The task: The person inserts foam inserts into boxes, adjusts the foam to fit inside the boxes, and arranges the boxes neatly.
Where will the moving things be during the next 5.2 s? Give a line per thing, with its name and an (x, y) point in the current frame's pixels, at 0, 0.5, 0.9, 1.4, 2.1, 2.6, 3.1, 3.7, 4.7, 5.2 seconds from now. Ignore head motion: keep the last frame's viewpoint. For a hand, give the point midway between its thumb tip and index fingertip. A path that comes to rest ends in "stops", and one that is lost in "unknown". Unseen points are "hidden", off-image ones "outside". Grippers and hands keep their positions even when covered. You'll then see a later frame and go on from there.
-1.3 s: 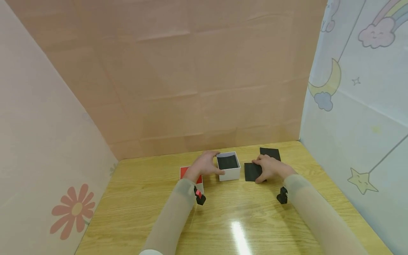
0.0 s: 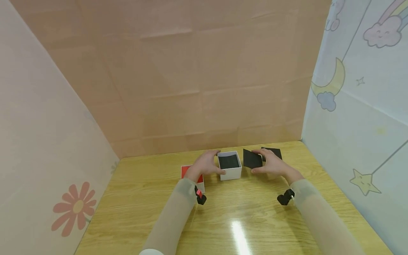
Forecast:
black square foam sheet: (252, 159) (240, 158) (233, 158) (229, 160) stops
right hand: (256, 162) (245, 159) (237, 159) (233, 161) (232, 161) (237, 159) (239, 159) (239, 159) (237, 160) (229, 162)

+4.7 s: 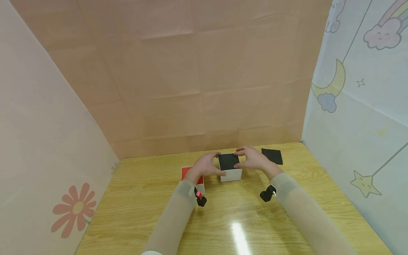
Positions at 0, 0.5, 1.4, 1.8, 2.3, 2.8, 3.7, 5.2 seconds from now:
right hand: (237, 161) (229, 163) (234, 164) (233, 164) (231, 165) (231, 165) (255, 154) (279, 160)

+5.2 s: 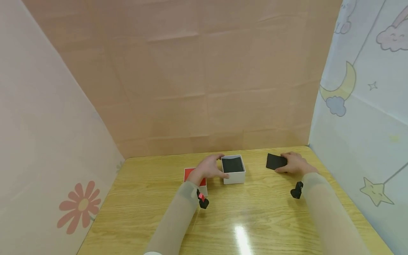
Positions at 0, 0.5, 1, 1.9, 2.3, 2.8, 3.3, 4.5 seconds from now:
black square foam sheet: (277, 162) (277, 163) (277, 167) (259, 162) (251, 162) (240, 162) (233, 162) (232, 163)
right hand: (284, 163) (284, 164) (284, 168) (265, 165) (257, 165) (245, 164) (238, 163) (237, 163)

